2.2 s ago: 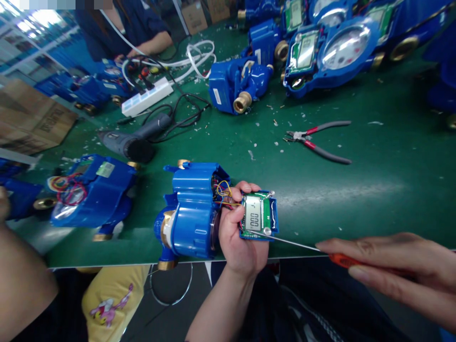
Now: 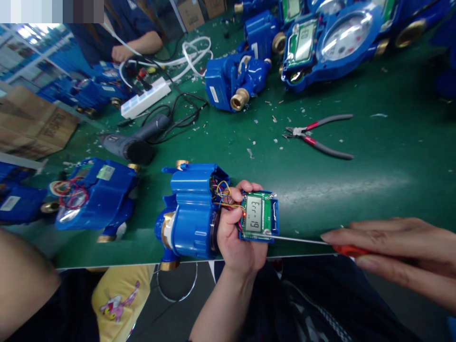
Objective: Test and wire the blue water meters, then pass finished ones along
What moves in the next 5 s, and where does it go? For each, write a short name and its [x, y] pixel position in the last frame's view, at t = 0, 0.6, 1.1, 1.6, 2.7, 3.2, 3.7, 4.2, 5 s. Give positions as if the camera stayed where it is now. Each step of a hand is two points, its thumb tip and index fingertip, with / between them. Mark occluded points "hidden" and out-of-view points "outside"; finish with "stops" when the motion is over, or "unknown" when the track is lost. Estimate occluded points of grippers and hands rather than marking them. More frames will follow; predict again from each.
orange-handled screwdriver: [342, 249] [329, 179] stops
right hand: [361, 257]/[330, 236] [324, 206]/[311, 203] [252, 223]/[250, 249] [248, 227]/[260, 252] [267, 221]/[269, 231] [256, 200]/[228, 179] unknown

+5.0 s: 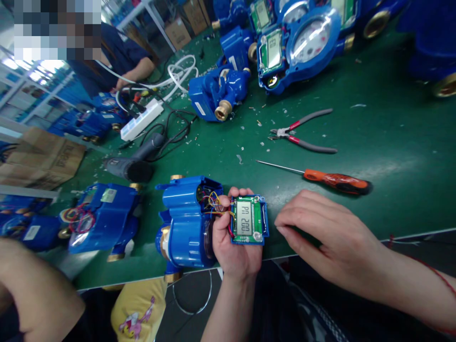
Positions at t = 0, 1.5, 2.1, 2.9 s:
blue water meter with wired display board: [197, 222] [195, 224] [197, 223] [164, 223]
left hand: [226, 209]/[226, 206] [224, 213]/[223, 202] [243, 274]/[240, 244] [137, 225]/[150, 203]
right hand: [282, 228]/[278, 235] [263, 241]/[260, 188] [264, 230]/[258, 184] [209, 201]/[176, 153]

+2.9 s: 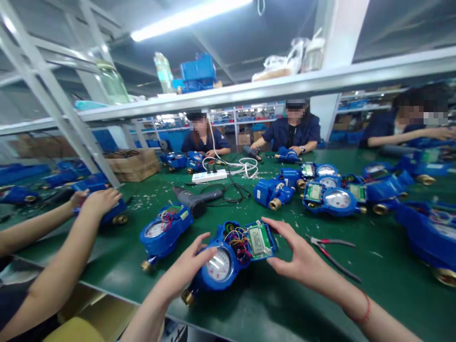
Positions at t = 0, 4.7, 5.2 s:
blue water meter with wired display board: [228, 256] [439, 231] [439, 231]

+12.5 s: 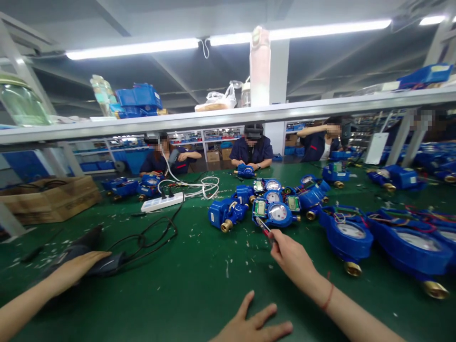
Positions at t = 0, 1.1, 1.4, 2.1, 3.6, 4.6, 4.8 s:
orange-handled screwdriver: [271, 238] [278, 241] [263, 262] [284, 264] stops
red and grey cutting pliers: [268, 232] [275, 238] [275, 256] [271, 263] stops
left hand: outside/[301, 334] [256, 306]/[250, 269] [247, 250]/[243, 238] [225, 242]/[240, 234] [227, 261]/[235, 260] [207, 246]/[212, 242] [204, 239]/[206, 235]
right hand: [269, 246]/[268, 240] [288, 254]/[277, 247] [272, 271]/[265, 259] [227, 297]/[216, 263] [234, 203]/[238, 201] [229, 209]/[234, 205] [229, 212]/[232, 209]

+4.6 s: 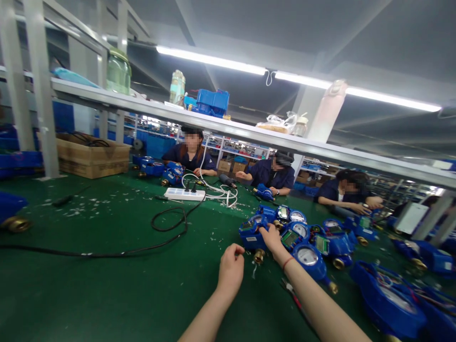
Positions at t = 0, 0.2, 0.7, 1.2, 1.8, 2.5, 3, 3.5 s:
blue water meter with mounted display: [255, 234] [254, 237] [251, 255] [255, 251] [258, 279] [256, 278] [253, 276] [214, 230]
left hand: [239, 257]/[245, 254] [236, 247]/[236, 244] [242, 248]/[241, 254] [252, 258]/[246, 257] [264, 289]/[258, 253] [265, 282]/[259, 256] [242, 295]/[252, 252] [214, 248]/[210, 222]
right hand: [258, 225]/[261, 223] [259, 229]/[261, 226] [264, 240]/[259, 237] [268, 238]/[262, 237] [263, 247]/[256, 252] [262, 247]/[255, 250] [265, 250]/[261, 251] [263, 254]/[259, 253]

